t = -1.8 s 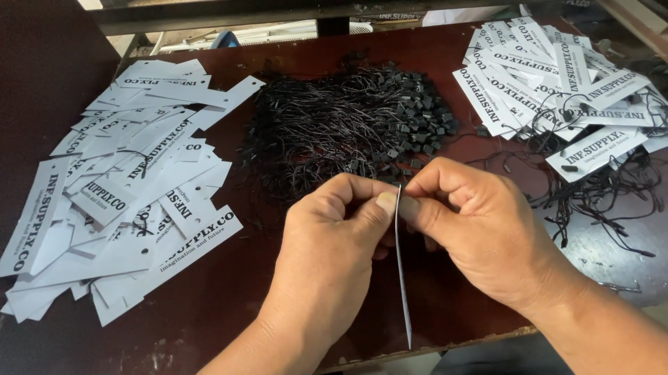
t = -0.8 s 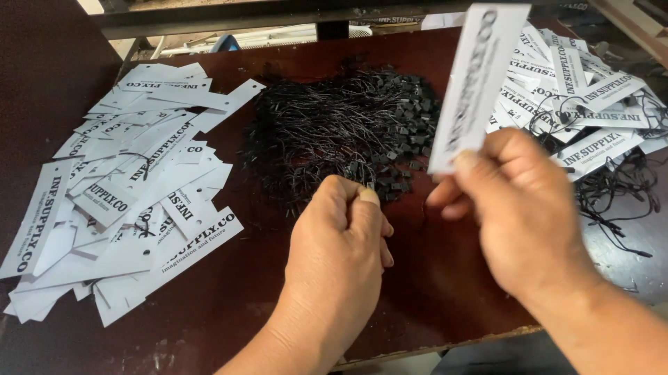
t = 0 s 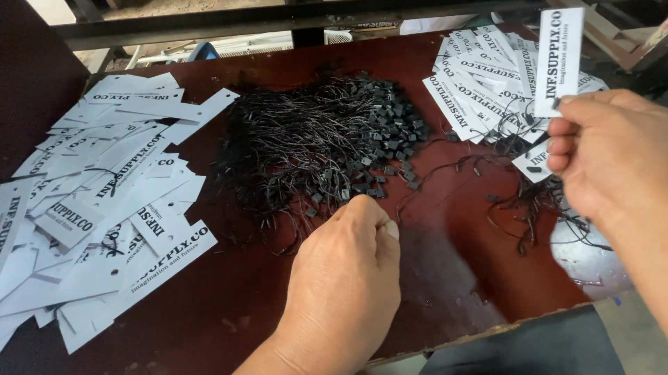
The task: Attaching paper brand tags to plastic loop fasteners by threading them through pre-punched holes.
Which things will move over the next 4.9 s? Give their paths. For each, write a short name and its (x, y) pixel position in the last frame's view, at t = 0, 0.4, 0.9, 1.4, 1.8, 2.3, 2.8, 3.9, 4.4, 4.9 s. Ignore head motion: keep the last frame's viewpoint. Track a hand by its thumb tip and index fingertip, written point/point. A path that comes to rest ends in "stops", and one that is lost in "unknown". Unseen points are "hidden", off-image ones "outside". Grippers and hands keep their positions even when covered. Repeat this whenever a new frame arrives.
white paper brand tag: (558, 63) (518, 69) (518, 69) (518, 69) (518, 69) hidden hidden hidden hidden hidden
black loop fastener string: hidden hidden hidden (386, 199) (391, 194) (391, 177) (413, 166) (380, 182) (366, 179) (361, 194)
left hand: (382, 232)/(380, 244) (340, 217)/(348, 227) (341, 219)/(342, 229) (341, 221)/(340, 233) (343, 223)/(340, 232) (372, 188)/(381, 187) (369, 164)/(367, 172) (372, 177)/(358, 178) (359, 193)/(352, 186) (358, 203)/(348, 199)
right hand: (563, 106)/(570, 104) (574, 85)/(580, 70) (387, 199)/(377, 181) (395, 201)/(394, 199) (394, 188)/(410, 199) (402, 189)/(395, 178) (451, 164)/(448, 158) (379, 196)/(376, 204) (377, 211)/(366, 193) (364, 226)/(371, 230)

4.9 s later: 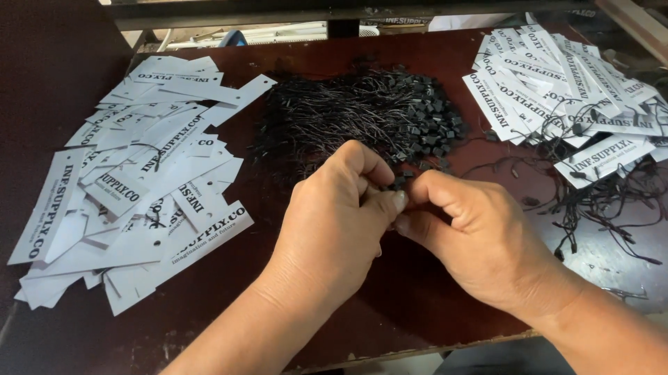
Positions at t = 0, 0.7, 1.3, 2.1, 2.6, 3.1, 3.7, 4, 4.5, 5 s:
white paper brand tag: (114, 191) hidden hidden (392, 197) (394, 239) (401, 263) (397, 181) (377, 170) (403, 221) (400, 232)
black loop fastener string: (400, 187) (413, 225) (414, 226) (412, 193) (410, 187) (417, 180) (426, 172) (431, 172) (426, 176) (421, 181)
left hand: (398, 197)/(387, 192) (182, 182)/(144, 150) (121, 176)/(116, 174) (383, 199)/(401, 205) (395, 213)/(415, 196) (413, 198)/(418, 194) (437, 194)/(385, 126) (379, 160)/(394, 205) (400, 208)/(425, 165) (396, 227)/(432, 185)
right hand: (398, 221)/(406, 225) (416, 192)/(416, 202) (417, 195)/(417, 208) (419, 195)/(423, 214) (419, 197)/(417, 212) (424, 184)/(427, 200) (439, 185)/(430, 196) (435, 178)/(435, 196) (430, 183)/(433, 204) (425, 188)/(424, 210)

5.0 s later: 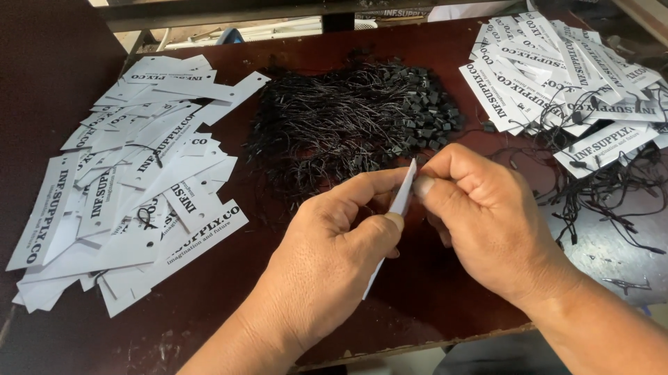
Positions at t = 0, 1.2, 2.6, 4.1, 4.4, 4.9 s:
white paper brand tag: (392, 227) (513, 151) hidden hidden hidden hidden
black loop fastener string: hidden hidden hidden (426, 174) (458, 150) (424, 149)
left hand: (388, 222)/(426, 178) (381, 188)/(378, 206) (360, 208)/(351, 224) (403, 183)/(408, 161) (383, 162)/(384, 169) (365, 137)/(374, 143)
right hand: (420, 182)/(419, 204) (460, 159)/(424, 164) (479, 138)/(470, 126) (446, 181)/(447, 167) (508, 135)/(498, 123) (474, 153)/(458, 145)

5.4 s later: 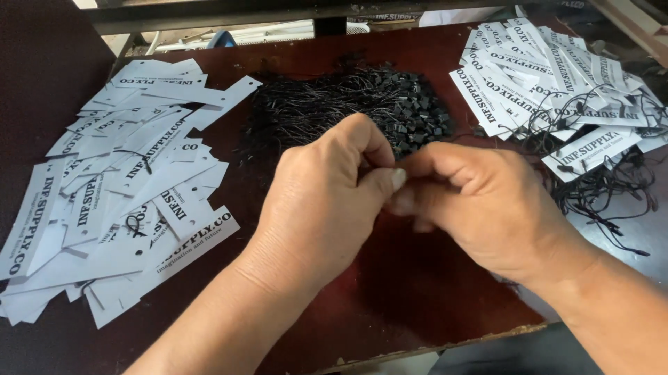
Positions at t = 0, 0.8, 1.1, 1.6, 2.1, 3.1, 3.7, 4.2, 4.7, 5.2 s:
white paper brand tag: (156, 149) (156, 149) (156, 149) (156, 149) hidden hidden (329, 194) (351, 160) (392, 199) (378, 234)
black loop fastener string: (401, 172) (380, 187) (380, 197) (382, 220) (384, 229) (381, 231) (393, 215) (397, 205) (411, 194) (413, 202)
left hand: (390, 177)/(383, 178) (383, 198)/(390, 167) (374, 208)/(386, 159) (253, 158)/(244, 143) (168, 140)/(137, 143) (202, 169)/(167, 158) (321, 191)/(313, 155) (340, 176)/(343, 142) (396, 193)/(388, 205) (367, 206)/(384, 194)
right hand: (400, 196)/(384, 181) (393, 218)/(391, 211) (389, 225)/(382, 231) (390, 200)/(393, 217) (389, 207)/(393, 224) (390, 211)/(395, 225) (394, 202)/(399, 216) (401, 200)/(398, 209) (419, 186)/(419, 200) (417, 182)/(421, 190)

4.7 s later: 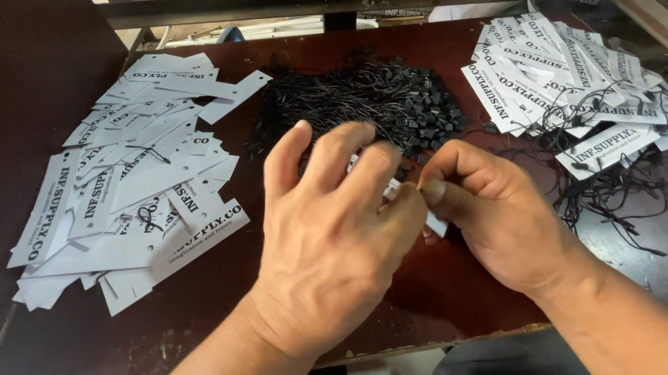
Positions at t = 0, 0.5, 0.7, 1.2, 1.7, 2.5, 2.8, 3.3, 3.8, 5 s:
white paper brand tag: (402, 194) (387, 230) (391, 239) (404, 248) (440, 256) (402, 220) (396, 176) (408, 202) (434, 143) (573, 49)
black loop fastener string: (420, 190) (421, 199) (407, 185) (408, 181) (400, 183) (349, 164) (332, 149) (350, 200) (399, 207) (565, 128)
left hand: (406, 188)/(397, 199) (375, 202)/(392, 190) (387, 208)/(406, 197) (408, 196)/(418, 200) (396, 189)/(382, 205) (332, 148)/(336, 174) (286, 135)/(296, 150) (346, 159)/(348, 162) (383, 174)/(386, 200) (401, 219)/(404, 229)
right hand: (428, 182)/(428, 196) (426, 178)/(429, 186) (415, 186)/(417, 193) (414, 190)/(410, 195) (416, 197)/(398, 205) (449, 183)/(401, 190) (428, 188)/(416, 176) (434, 175)/(432, 146) (414, 195)/(398, 179) (596, 87)/(587, 72)

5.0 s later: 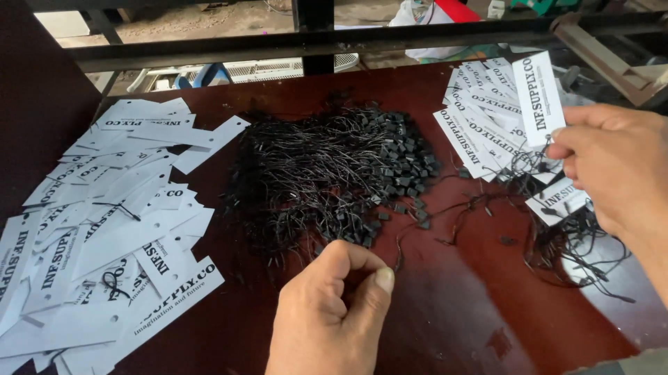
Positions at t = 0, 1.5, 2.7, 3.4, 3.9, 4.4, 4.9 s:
white paper brand tag: (539, 98) (503, 120) stops
black loop fastener string: (538, 167) (505, 168) stops
black loop fastener string: hidden hidden (371, 257) (382, 252) (395, 231) (429, 199) (386, 244)
left hand: (382, 275)/(385, 285) (322, 266)/(321, 279) (325, 269)/(323, 281) (325, 267)/(324, 280) (379, 244)/(387, 222) (332, 208)/(339, 208) (373, 242)/(379, 239)
right hand: (562, 132)/(553, 117) (372, 275)/(359, 241) (383, 259)/(390, 261) (399, 246)/(411, 248) (414, 241)/(401, 232) (517, 204)/(514, 196) (383, 255)/(359, 221)

